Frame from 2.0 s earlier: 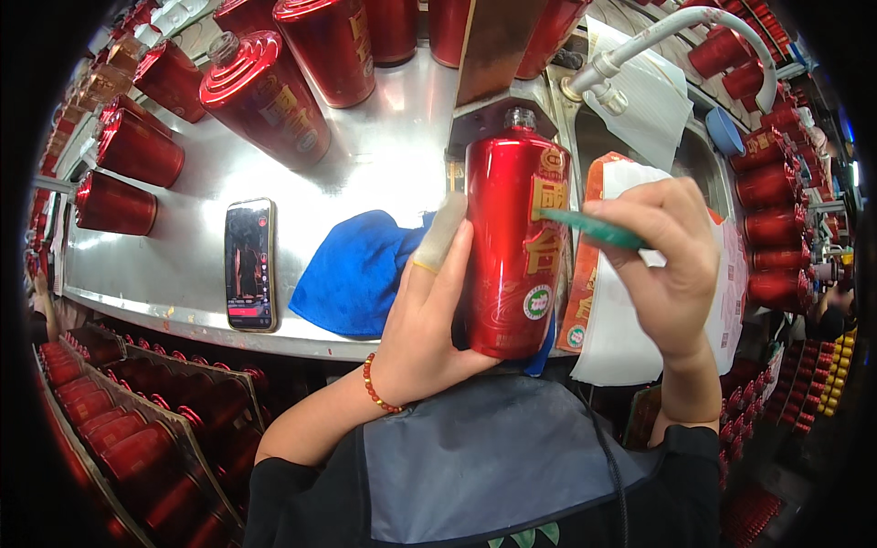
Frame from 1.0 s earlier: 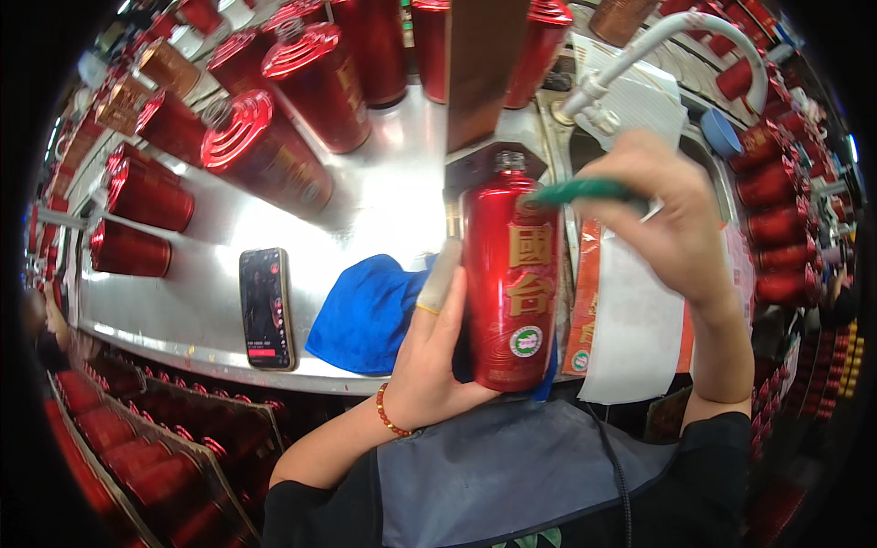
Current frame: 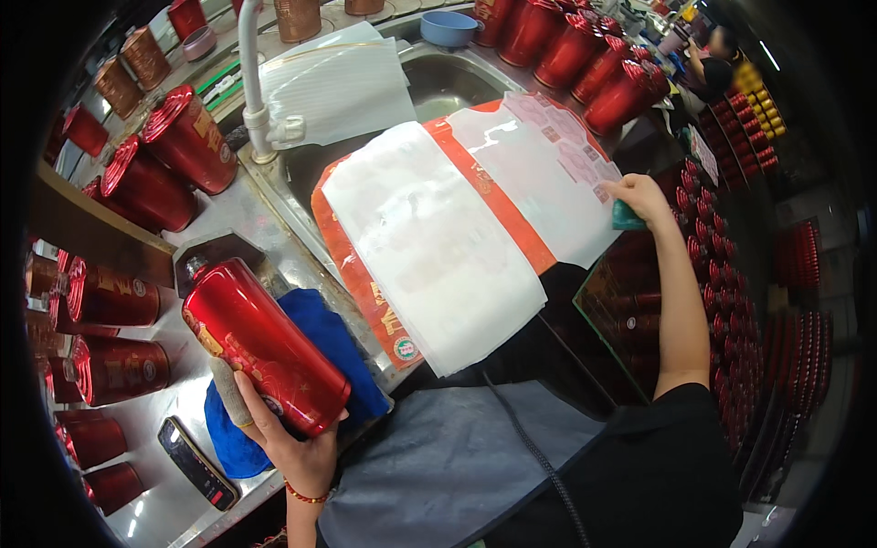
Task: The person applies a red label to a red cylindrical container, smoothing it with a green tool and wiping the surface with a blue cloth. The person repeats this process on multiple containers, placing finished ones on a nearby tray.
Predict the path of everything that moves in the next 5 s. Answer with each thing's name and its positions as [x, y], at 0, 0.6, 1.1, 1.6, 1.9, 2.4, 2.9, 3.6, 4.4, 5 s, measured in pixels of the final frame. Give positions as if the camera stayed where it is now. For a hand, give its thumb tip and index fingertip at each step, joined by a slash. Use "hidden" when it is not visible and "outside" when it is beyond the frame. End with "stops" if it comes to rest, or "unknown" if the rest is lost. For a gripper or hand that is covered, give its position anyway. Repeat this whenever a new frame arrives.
red bottle with gold lettering: [263, 347] [264, 345] [263, 345] [255, 348] [209, 375] [209, 375] [209, 375] [209, 375] [260, 348] [256, 349]
green plastic scraper: [628, 215] [634, 239] [634, 200] [469, 95] [463, 78] [461, 247] [407, 323] [384, 347] [416, 319] [349, 366]
translucent decal with gold print: hidden [613, 198] [581, 151] [427, 108] [410, 87] [352, 292] [303, 331] [316, 326] [342, 295] [296, 377]
left hand: [342, 406]/[234, 375] [345, 407]/[236, 368] [348, 407]/[242, 368] [371, 410]/[259, 365] [350, 439]/[231, 374] [369, 308]/[327, 264] [328, 320]/[304, 324] [315, 345]/[296, 330] [360, 382]/[263, 337] [369, 417]/[228, 349]
right hand: [602, 180]/[616, 198] [619, 204]/[624, 222] [606, 157]/[595, 143] [441, 100]/[443, 95] [425, 72]/[427, 70] [375, 234]/[345, 240] [313, 284]/[301, 271] [313, 292]/[293, 283] [355, 250]/[335, 251] [293, 327]/[275, 336]

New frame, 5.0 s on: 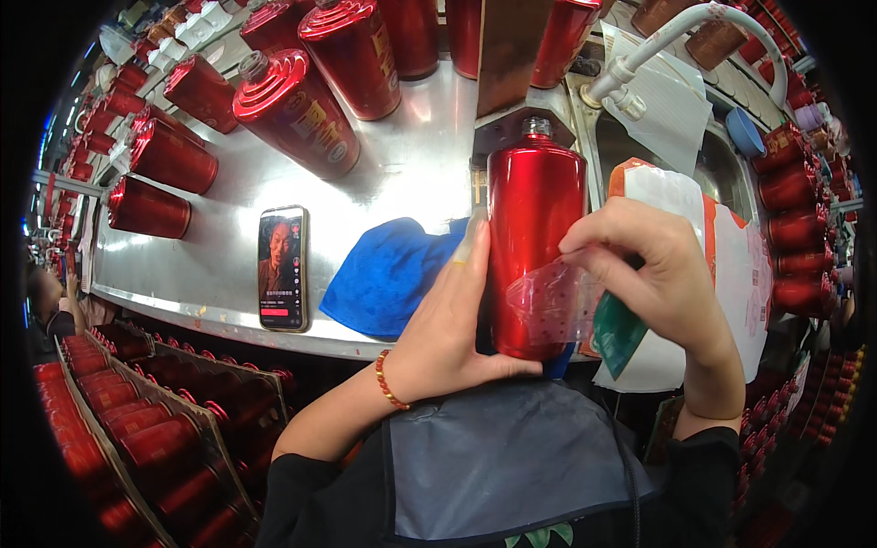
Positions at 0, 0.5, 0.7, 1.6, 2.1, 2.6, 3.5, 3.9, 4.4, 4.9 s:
green plastic scraper: [618, 329] [617, 332] [606, 320] [594, 373] [589, 346] [590, 353] [608, 343] [610, 343] [613, 339] [612, 330]
translucent decal with gold print: [552, 297] [550, 298] [559, 287] [542, 267] [547, 263] [544, 262] [549, 258] [549, 258] [545, 253] [543, 248]
left hand: [532, 370]/[484, 214] [479, 197]/[508, 171] [544, 264]/[484, 176] [534, 316]/[477, 198] [555, 209]/[502, 155] [540, 205]/[498, 156] [512, 271]/[491, 207] [514, 272]/[492, 208] [509, 265]/[496, 206] [517, 273]/[496, 205]
right hand: [589, 259]/[574, 253] [586, 261]/[576, 251] [571, 242]/[568, 225] [548, 321]/[574, 217] [556, 277]/[564, 210] [552, 293]/[565, 210] [569, 280]/[563, 225] [572, 277]/[561, 226] [577, 273]/[563, 224] [595, 254]/[572, 219]

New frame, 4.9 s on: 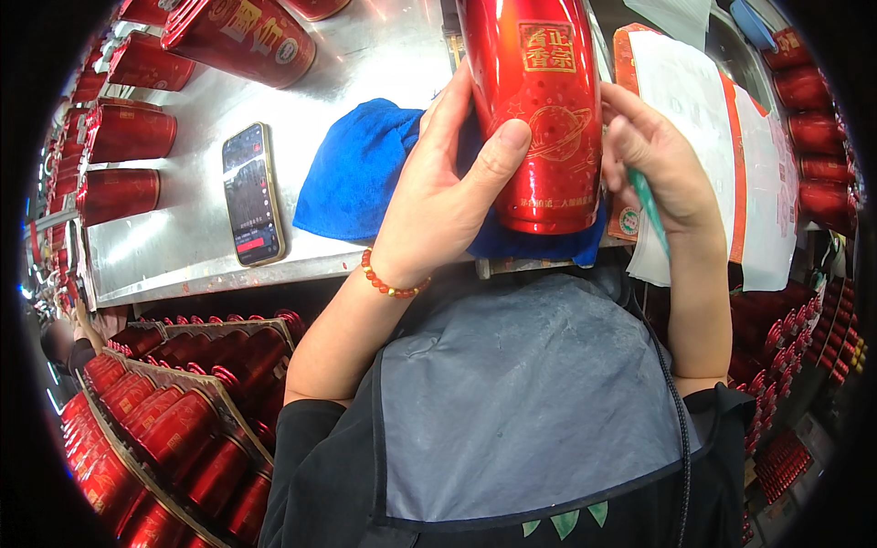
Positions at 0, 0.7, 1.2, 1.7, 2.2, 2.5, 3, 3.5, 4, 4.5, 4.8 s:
red bottle with gold lettering: [537, 99] [545, 95] [531, 99] [528, 105] [518, 102] [521, 102] [540, 96] [544, 94] [536, 94] stops
green plastic scraper: [648, 208] [680, 80] [629, 118] [527, 76] [634, 118] [650, 124] [597, 194] [583, 256] [574, 252] [679, 63] [600, 233]
translucent decal with gold print: [551, 110] [565, 113] [552, 123] [542, 144] [524, 124] [526, 121] [573, 111] [578, 115] [561, 111] stops
left hand: [522, 132]/[485, 70] [536, 136]/[483, 73] [544, 250]/[465, 79] [549, 223]/[468, 62] [531, 229]/[466, 83] [536, 224]/[469, 77] [563, 213]/[487, 62] [567, 210]/[485, 60] [548, 214]/[470, 60] stops
right hand: [617, 110]/[580, 82] [666, 94]/[655, 55] [635, 136]/[626, 92] [574, 38]/outside [629, 134]/[627, 104] [635, 141]/[631, 105] [619, 214]/[592, 167] [607, 231]/[579, 196] [626, 216]/[606, 198] [660, 114]/[644, 71] [633, 235]/[612, 191]

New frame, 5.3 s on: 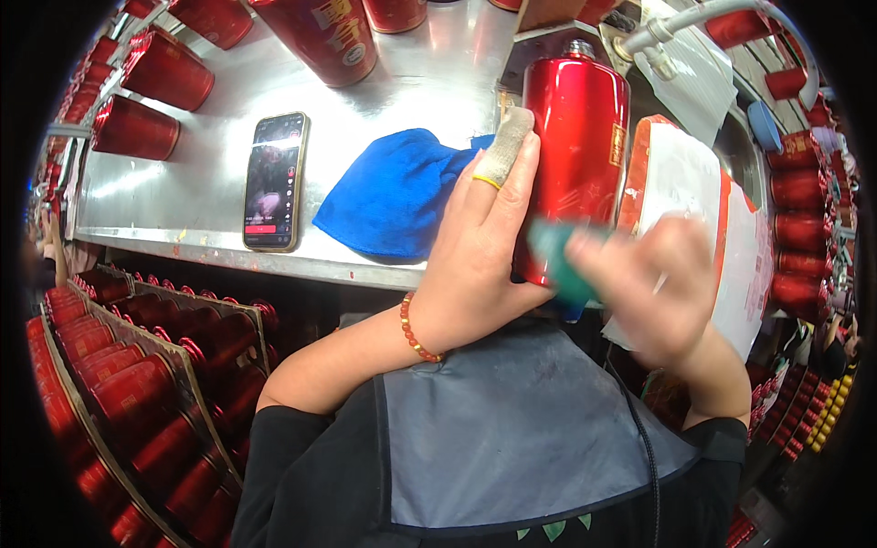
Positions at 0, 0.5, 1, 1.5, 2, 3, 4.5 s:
red bottle with gold lettering: [571, 164] [561, 175] [546, 177] [539, 179] [541, 178] [574, 170] [574, 170]
green plastic scraper: [565, 259] [683, 156] [725, 114] [720, 102] [719, 101] [729, 394] [634, 357]
translucent decal with gold print: [600, 189] [589, 197] [506, 196] [500, 197] [514, 192] [547, 180] [547, 180]
thin gold decal strip: hidden hidden hidden [691, 54] [704, 59] [637, 330] [613, 280]
left hand: [550, 260]/[535, 131] [552, 285]/[532, 147] [523, 291]/[494, 165] [515, 296]/[486, 159] [517, 292]/[486, 158] [555, 341]/[556, 334] [574, 327]/[596, 267]
right hand: [616, 265]/[597, 234] [694, 157]/[690, 127] [723, 83]/[719, 89] [707, 78]/[718, 86] [720, 61]/[724, 67] [715, 333]/[703, 319] [615, 306]/[623, 293]

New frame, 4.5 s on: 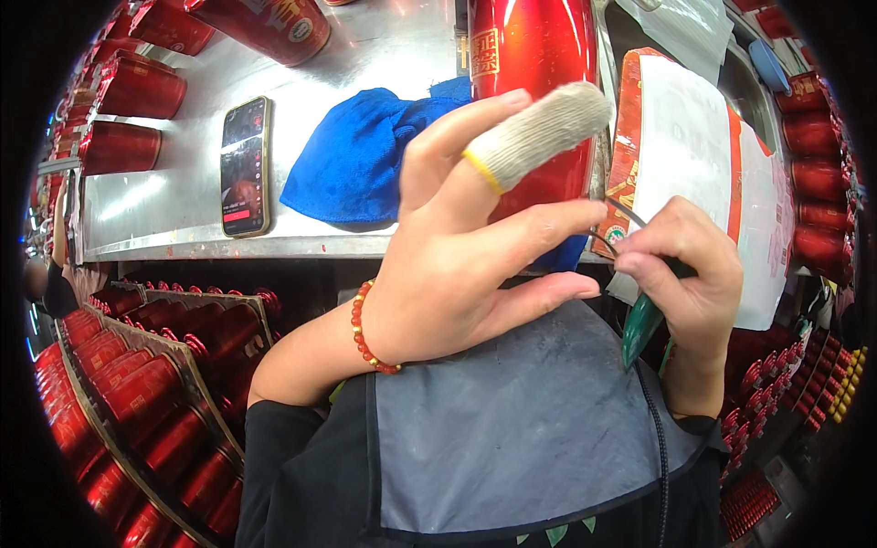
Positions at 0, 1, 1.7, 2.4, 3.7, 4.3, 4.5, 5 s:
red bottle with gold lettering: [534, 89] [534, 89] [534, 89] [534, 105] [534, 110] [535, 111] [531, 109] [532, 103]
green plastic scraper: [643, 319] hidden [639, 312] [649, 296] [648, 310] [647, 308] [650, 314] [633, 298]
translucent decal with gold print: [486, 85] [486, 85] [486, 85] [509, 119] [485, 124] stops
thin gold decal strip: [610, 226] [597, 261] [570, 239] [568, 230] [567, 233] [566, 234] [570, 236] [559, 232]
left hand: [568, 285]/[584, 209] [535, 261]/[548, 254] [509, 253]/[513, 235] [532, 251]/[491, 97] [513, 231]/[464, 109] [518, 232]/[464, 107] [517, 232]/[465, 106] [518, 235]/[466, 113]
right hand: [616, 258]/[624, 242] [614, 290]/[631, 280] [607, 245]/[615, 244] [611, 221]/[616, 230] [612, 236]/[621, 240] [612, 237]/[623, 244] [616, 240]/[626, 246] [595, 225]/[604, 234]

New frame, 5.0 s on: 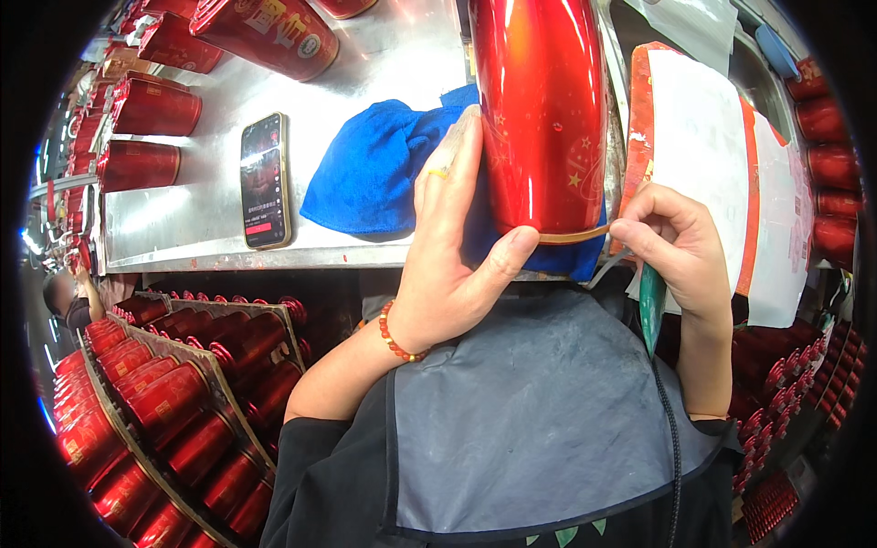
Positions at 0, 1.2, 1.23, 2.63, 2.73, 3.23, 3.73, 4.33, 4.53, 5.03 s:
thin gold decal strip: [575, 237] [562, 237] [560, 238] [565, 236] [562, 237] [579, 232] [553, 239] [577, 240] [570, 240] [553, 241]
left hand: [534, 242]/[476, 122] [556, 231]/[516, 111] [555, 234]/[507, 112] [511, 281]/[545, 275] [499, 280]/[533, 274] [551, 257]/[558, 197] [551, 241]/[513, 121] [517, 283]/[552, 268] [545, 272]/[592, 262] [556, 243]/[530, 131]
right hand: [612, 228]/[621, 236] [599, 227]/[612, 233] [596, 227]/[611, 233] [591, 229]/[608, 232] [590, 228]/[607, 232] [625, 230]/[634, 236] [595, 231]/[612, 234] [591, 231]/[610, 234] [592, 227]/[608, 230] [597, 233]/[616, 234]

